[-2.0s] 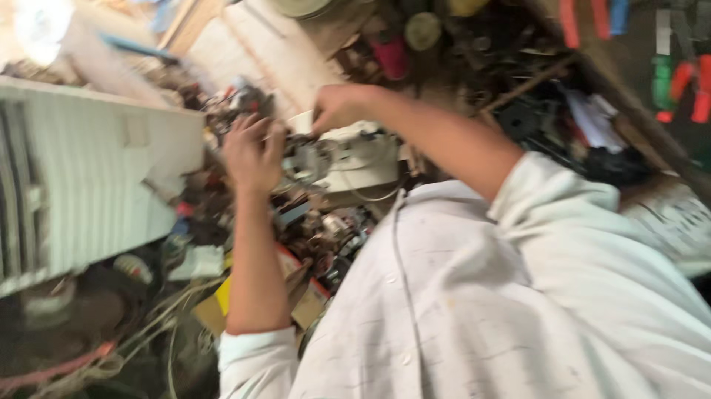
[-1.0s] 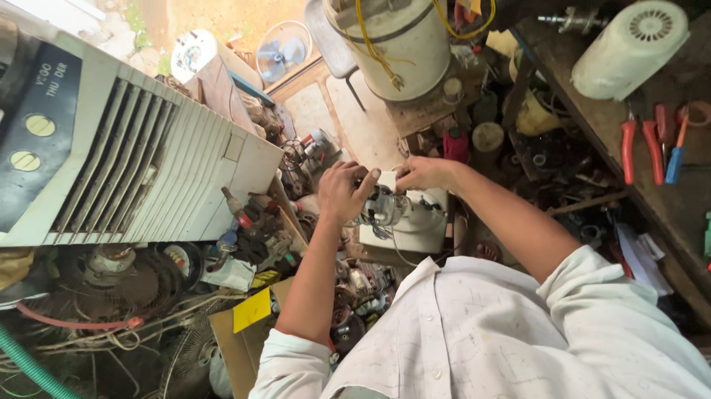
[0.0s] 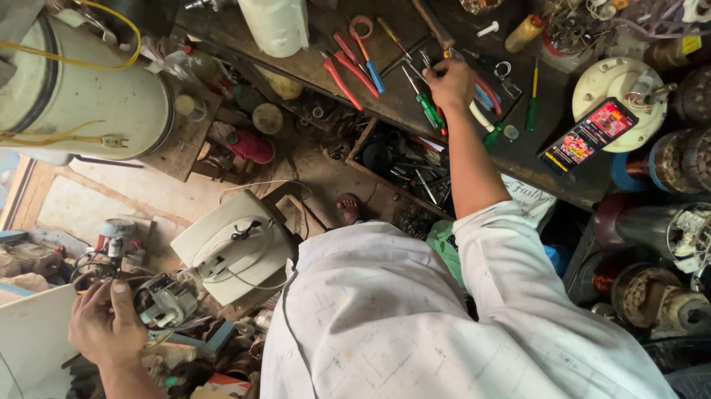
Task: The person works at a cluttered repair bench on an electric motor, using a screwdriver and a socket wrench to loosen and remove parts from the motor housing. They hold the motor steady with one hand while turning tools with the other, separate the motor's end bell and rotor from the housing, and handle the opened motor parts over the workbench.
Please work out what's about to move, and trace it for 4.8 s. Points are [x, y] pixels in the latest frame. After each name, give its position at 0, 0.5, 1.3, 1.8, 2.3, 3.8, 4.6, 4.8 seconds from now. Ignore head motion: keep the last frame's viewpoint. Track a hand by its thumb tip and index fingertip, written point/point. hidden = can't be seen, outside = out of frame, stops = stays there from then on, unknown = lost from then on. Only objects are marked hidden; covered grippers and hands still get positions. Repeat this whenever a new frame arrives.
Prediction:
table fan with exposed motor: [164, 301] [163, 304] [140, 317] stops
green-handled screwdriver: [422, 100] [415, 93] [302, 167] [275, 226] [214, 285] [233, 274] [202, 287] [137, 344]
left hand: [121, 287]/[122, 285] [119, 287]/[121, 291] [202, 265]/[179, 248] [292, 238]/[267, 206] [247, 264]/[230, 235] [265, 262]/[242, 233] [235, 280]/[214, 254] [213, 282]/[192, 262]
right hand: [423, 68]/[432, 70] [412, 103]/[425, 94] [307, 166]/[303, 159] [288, 206]/[280, 200] [385, 97]/[368, 94] [286, 226]/[258, 229] [269, 195]/[258, 182] [257, 199]/[251, 152]

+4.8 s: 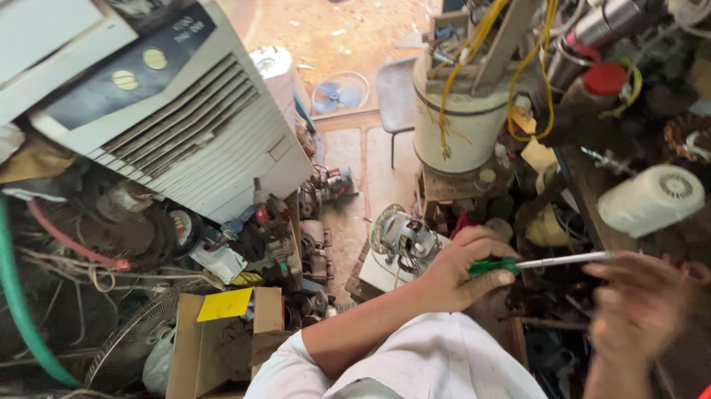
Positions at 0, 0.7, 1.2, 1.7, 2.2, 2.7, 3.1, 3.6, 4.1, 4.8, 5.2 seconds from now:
table fan with exposed motor: [407, 239] [406, 247] [399, 250] [389, 252] [391, 252] [390, 252] [389, 252] [390, 250] [391, 253] [393, 254] [390, 259]
green-handled screwdriver: [517, 265] [584, 353] [478, 303] [432, 282] [432, 283] [435, 284] [433, 285] [429, 294] [420, 296] [429, 299] [435, 298]
left hand: [511, 282]/[513, 262] [408, 231]/[414, 206] [414, 249]/[401, 226] [406, 247]/[389, 228] [409, 248]/[392, 229] [408, 246]/[391, 229] [407, 246]/[390, 229] [408, 244]/[391, 229] [411, 246]/[391, 233] [412, 265]/[397, 233] [411, 267]/[397, 237]
right hand: [582, 282]/[615, 262] [570, 352]/[585, 351] [497, 303]/[493, 297] [455, 280]/[460, 277] [457, 282]/[464, 281] [459, 282]/[464, 282] [457, 283]/[462, 284] [464, 299]/[462, 298] [431, 301]/[420, 296] [441, 302]/[426, 303] [444, 307]/[429, 298]

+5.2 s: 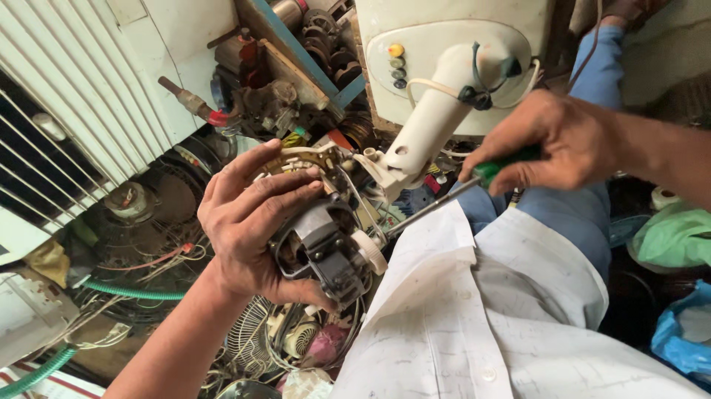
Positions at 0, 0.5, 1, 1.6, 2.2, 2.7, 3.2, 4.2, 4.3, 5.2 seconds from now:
green-handled screwdriver: [475, 180] [472, 186] [476, 181] [474, 187] [456, 175] [478, 186] [475, 185] [474, 179] [463, 176] [459, 175]
left hand: [340, 298]/[313, 183] [341, 294]/[313, 180] [337, 289]/[310, 180] [334, 294]/[308, 180] [333, 297]/[306, 182] [330, 294]/[306, 180] [332, 296]/[306, 181] [327, 298]/[303, 182] [325, 300]/[301, 182] [320, 300]/[300, 184]
right hand: [493, 200]/[464, 180] [484, 196]/[462, 184] [496, 203]/[473, 168] [477, 183]/[465, 163] [474, 177]/[455, 179] [487, 205]/[474, 171] [474, 203]/[470, 171] [501, 193]/[476, 166] [486, 182]/[461, 164] [467, 202]/[455, 172]

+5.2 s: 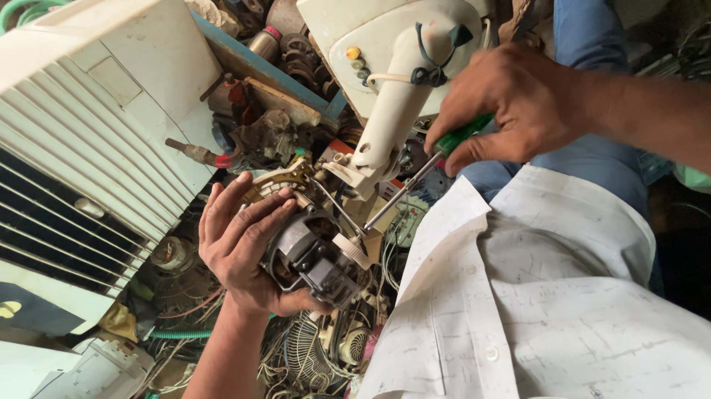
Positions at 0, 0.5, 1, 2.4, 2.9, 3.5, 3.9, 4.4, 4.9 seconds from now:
table fan with exposed motor: [311, 255] [309, 252] [326, 233] [334, 174] [327, 163] [325, 163] [327, 180] [327, 174] [324, 175]
green-handled screwdriver: [439, 153] [443, 153] [458, 122] [453, 54] [425, 63] [425, 67] [431, 47] [430, 38] [423, 60]
left hand: [330, 304]/[290, 202] [329, 301]/[289, 200] [351, 265]/[301, 177] [346, 204]/[287, 119] [344, 190]/[281, 110] [343, 189]/[273, 110] [345, 206]/[280, 127] [347, 203]/[278, 120] [342, 204]/[279, 121]
right hand: [454, 177]/[434, 151] [457, 160]/[450, 140] [460, 118]/[462, 121] [409, 84]/[384, 56] [397, 94]/[375, 77] [398, 94]/[389, 63] [399, 87]/[398, 59] [400, 80]/[400, 57] [398, 97]/[388, 71]

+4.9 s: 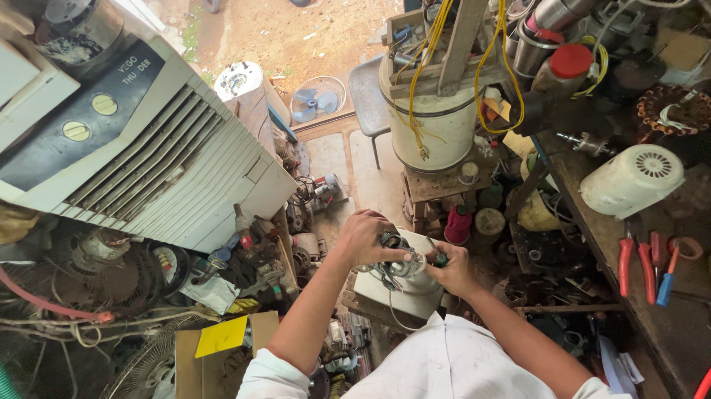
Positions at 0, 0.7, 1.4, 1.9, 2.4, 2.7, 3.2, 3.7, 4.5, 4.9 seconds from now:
table fan with exposed motor: [396, 255] [395, 254] [388, 265] [387, 267] [375, 271] stops
green-handled screwdriver: [440, 257] [440, 257] [455, 269] [439, 282] [422, 299] [412, 298] [413, 299] [405, 297] [405, 294] [402, 292]
left hand: [408, 261]/[390, 230] [408, 262]/[390, 231] [398, 277]/[386, 242] [392, 285]/[388, 248] [382, 290]/[376, 254] [380, 290]/[373, 255] [385, 292]/[379, 255] stops
right hand: [422, 264]/[424, 255] [421, 265]/[428, 258] [433, 276]/[434, 272] [417, 286]/[418, 278] [396, 303]/[397, 295] [390, 300]/[390, 291] [391, 303]/[386, 300] [392, 295]/[385, 309] stops

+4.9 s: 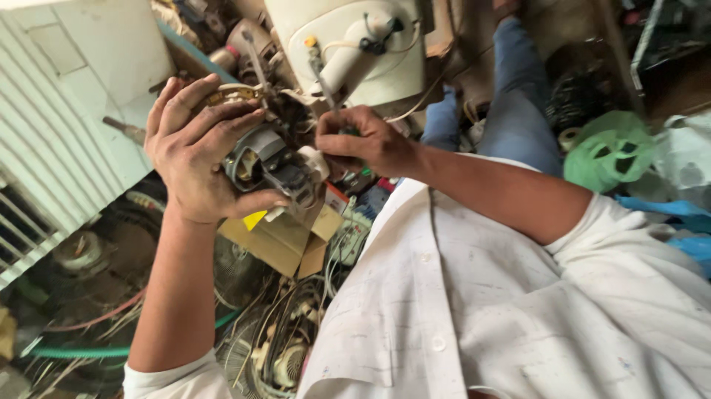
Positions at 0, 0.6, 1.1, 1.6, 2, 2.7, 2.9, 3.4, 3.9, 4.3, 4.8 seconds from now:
table fan with exposed motor: [271, 162] [245, 124] [230, 78] [226, 86] [228, 89] [224, 96] [226, 97] [221, 101] [225, 101] [224, 97] [223, 107]
green-handled screwdriver: [340, 122] outside outside outside outside outside outside outside outside outside outside
left hand: [295, 191]/[257, 115] [250, 128]/[225, 89] [216, 70]/[207, 63] [210, 68]/[204, 68] [209, 68]/[204, 66] [204, 79]/[200, 75] [209, 86]/[197, 73] [202, 90]/[195, 85] [207, 92]/[203, 86] [204, 92]/[202, 84] [209, 94]/[205, 81]
right hand: [322, 138]/[328, 156] outside outside outside outside outside outside outside outside outside outside

